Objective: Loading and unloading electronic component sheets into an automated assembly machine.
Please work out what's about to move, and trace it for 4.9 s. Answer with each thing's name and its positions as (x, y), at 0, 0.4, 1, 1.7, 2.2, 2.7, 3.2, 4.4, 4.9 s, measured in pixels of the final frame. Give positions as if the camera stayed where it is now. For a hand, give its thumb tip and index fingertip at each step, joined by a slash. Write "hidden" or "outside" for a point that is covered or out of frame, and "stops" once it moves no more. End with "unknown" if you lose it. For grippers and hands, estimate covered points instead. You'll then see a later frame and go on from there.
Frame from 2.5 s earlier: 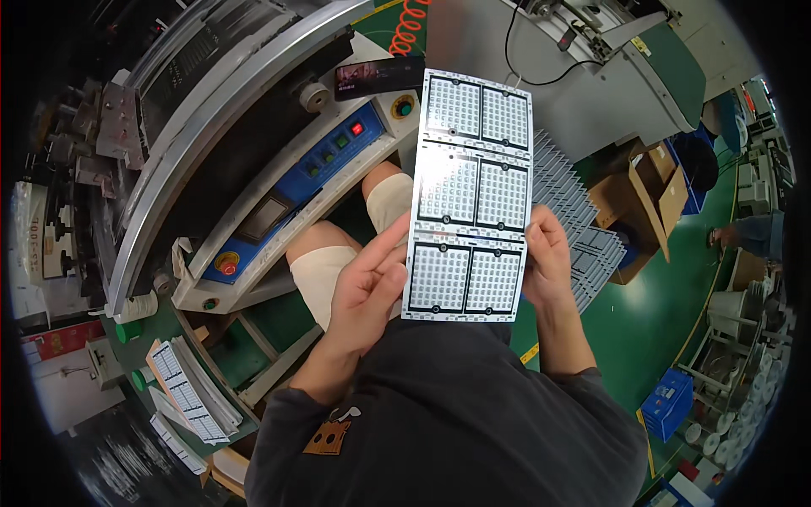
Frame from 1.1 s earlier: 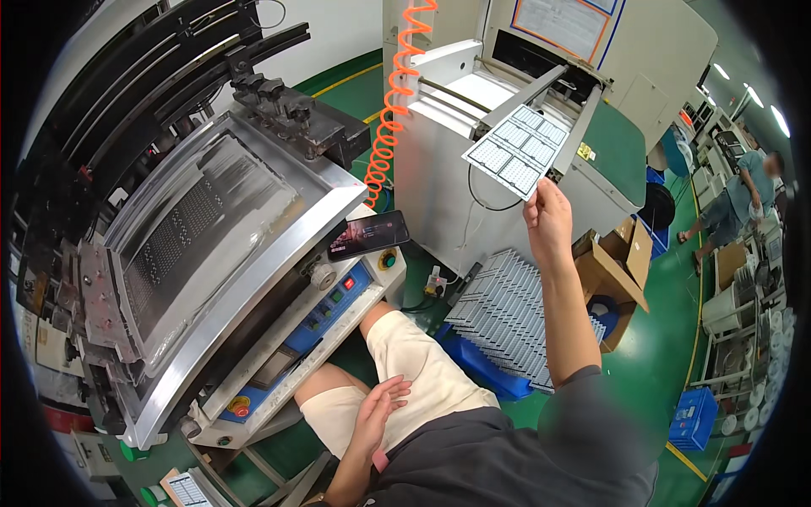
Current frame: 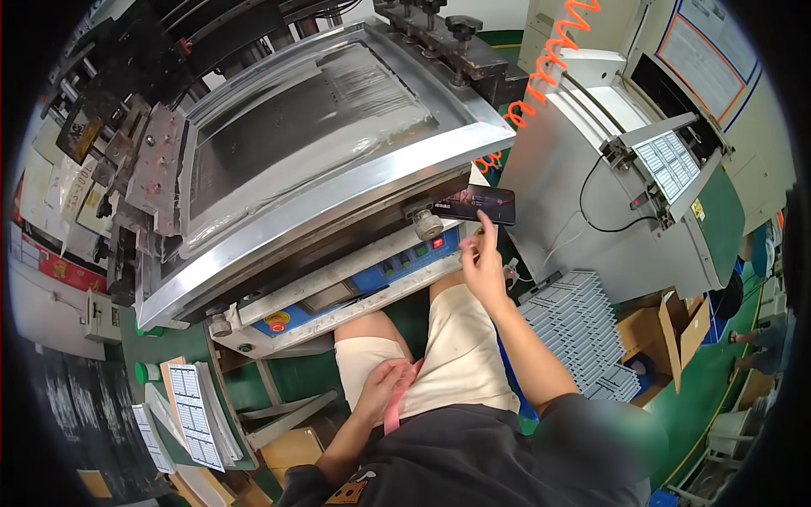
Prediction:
white circuit panel with black grid: (194, 413) (194, 413) (205, 405) (194, 411) (301, 385) (401, 366) (387, 378) (329, 351) (345, 361)
left hand: (398, 366)/(407, 362) (346, 352)/(350, 344) (215, 410)/(196, 400) (205, 418)/(190, 401) (320, 414)/(309, 384) (374, 367)/(373, 350) (229, 449)/(221, 440) (340, 398)/(350, 379) (317, 406)/(331, 394)
right hand: (465, 249)/(477, 217) (410, 346)/(406, 336) (413, 341)/(409, 336) (409, 346)/(404, 342) (343, 408)/(330, 388) (442, 349)/(439, 328) (418, 350)/(411, 328) (405, 326)/(404, 295) (307, 138)/(309, 87)

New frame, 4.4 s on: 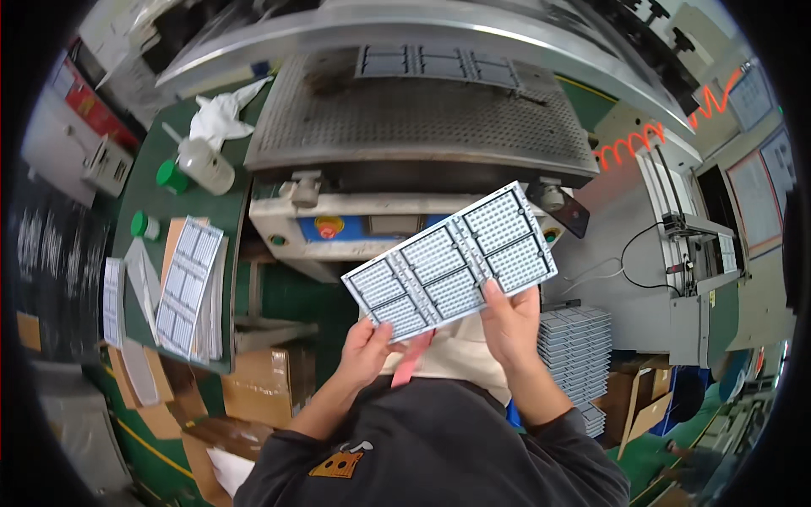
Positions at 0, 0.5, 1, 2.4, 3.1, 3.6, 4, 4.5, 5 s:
white circuit panel with black grid: (438, 65) (449, 79) (462, 98) (439, 138) (439, 138) (439, 138) (446, 134) (484, 284) (525, 291)
white circuit panel with black grid: (446, 264) (428, 289) (408, 305) (438, 65) (435, 71) (445, 62) stops
left hand: (385, 326)/(400, 311) (352, 327)/(369, 320) (324, 339)/(343, 336) (364, 66)/(351, 70) (357, 67)/(333, 79) (251, 168)/(254, 154) (413, 292)/(413, 287) (407, 275)/(433, 271) (474, 303)/(491, 287)
right hand: (513, 270)/(516, 245) (492, 82)/(508, 47) (504, 97)/(513, 63) (505, 72)/(518, 73) (502, 76)/(512, 77) (580, 154)/(567, 152) (468, 168)/(448, 176) (536, 302)/(518, 309) (561, 317)/(542, 294)

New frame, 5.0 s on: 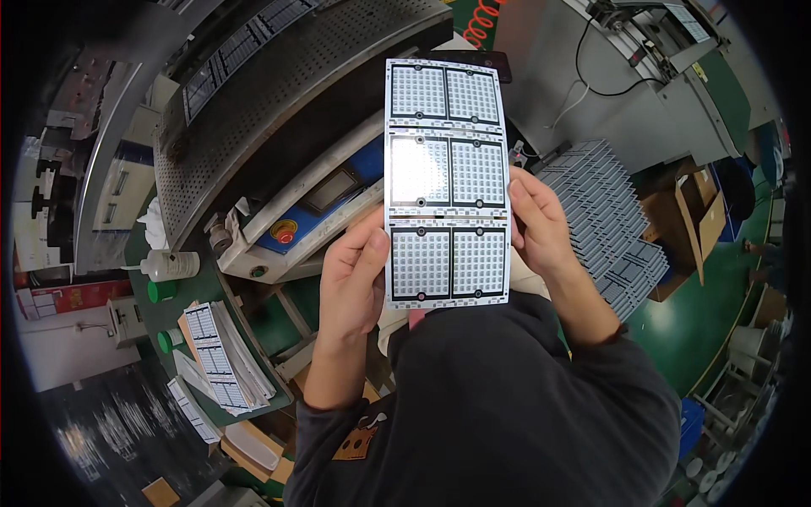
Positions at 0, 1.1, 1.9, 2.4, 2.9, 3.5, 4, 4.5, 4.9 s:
white circuit panel with black grid: (447, 180) (670, 266) (630, 258) (648, 284) hidden hidden hidden hidden hidden
left hand: (383, 233)/(404, 201) (415, 217)/(423, 214) (412, 221)/(414, 220) (425, 236)/(424, 232) (426, 236)/(421, 230) (434, 243)/(431, 241) (455, 260)/(451, 256) (451, 263)/(447, 260) (423, 248)/(424, 252)
right hand: (514, 180)/(479, 169) (672, 279)/(657, 288) (614, 255)/(608, 253) (662, 277)/(661, 272) (564, 267)/(561, 256) (507, 227)/(502, 222) (485, 113)/(486, 80) (474, 125)/(477, 92) (437, 200)/(434, 195)

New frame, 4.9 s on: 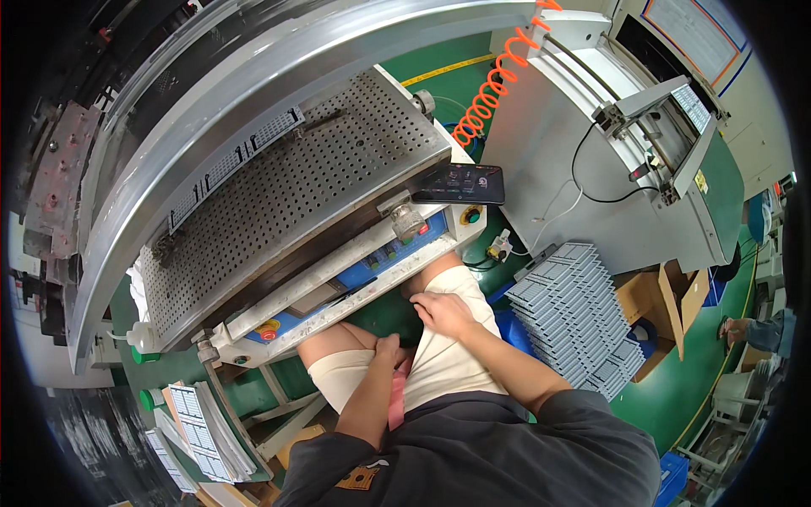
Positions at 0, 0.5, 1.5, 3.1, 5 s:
left hand: (403, 338)/(403, 340) (388, 331)/(403, 328) unknown

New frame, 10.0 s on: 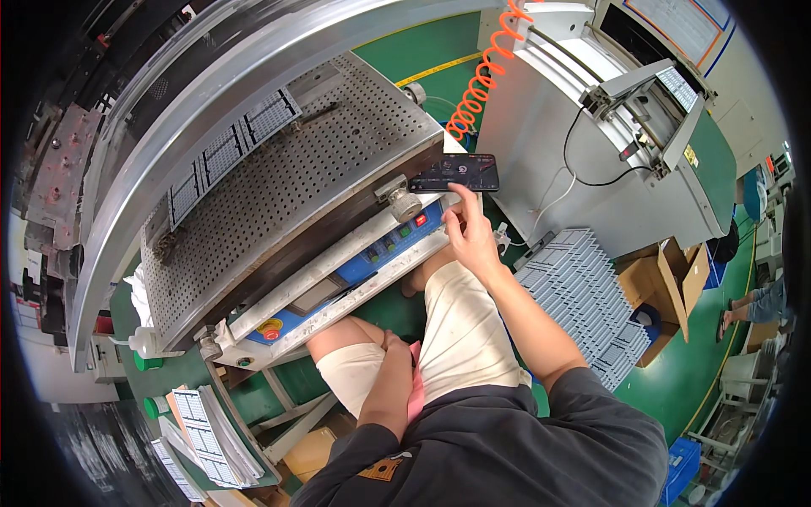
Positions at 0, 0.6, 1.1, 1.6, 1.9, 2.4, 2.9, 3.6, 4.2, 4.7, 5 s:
left hand: (417, 339)/(411, 338) (410, 326)/(410, 330) (408, 329)/(412, 332) (415, 333)/(409, 326) (411, 330)/(408, 324) (413, 331)/(417, 324) (413, 334)/(418, 326) (406, 323)/(412, 327) (405, 322)/(407, 332) (406, 325)/(408, 333) (412, 327)/(417, 330)
right hand: (450, 216)/(453, 190) (425, 293)/(419, 285) (426, 295)/(421, 291) unknown

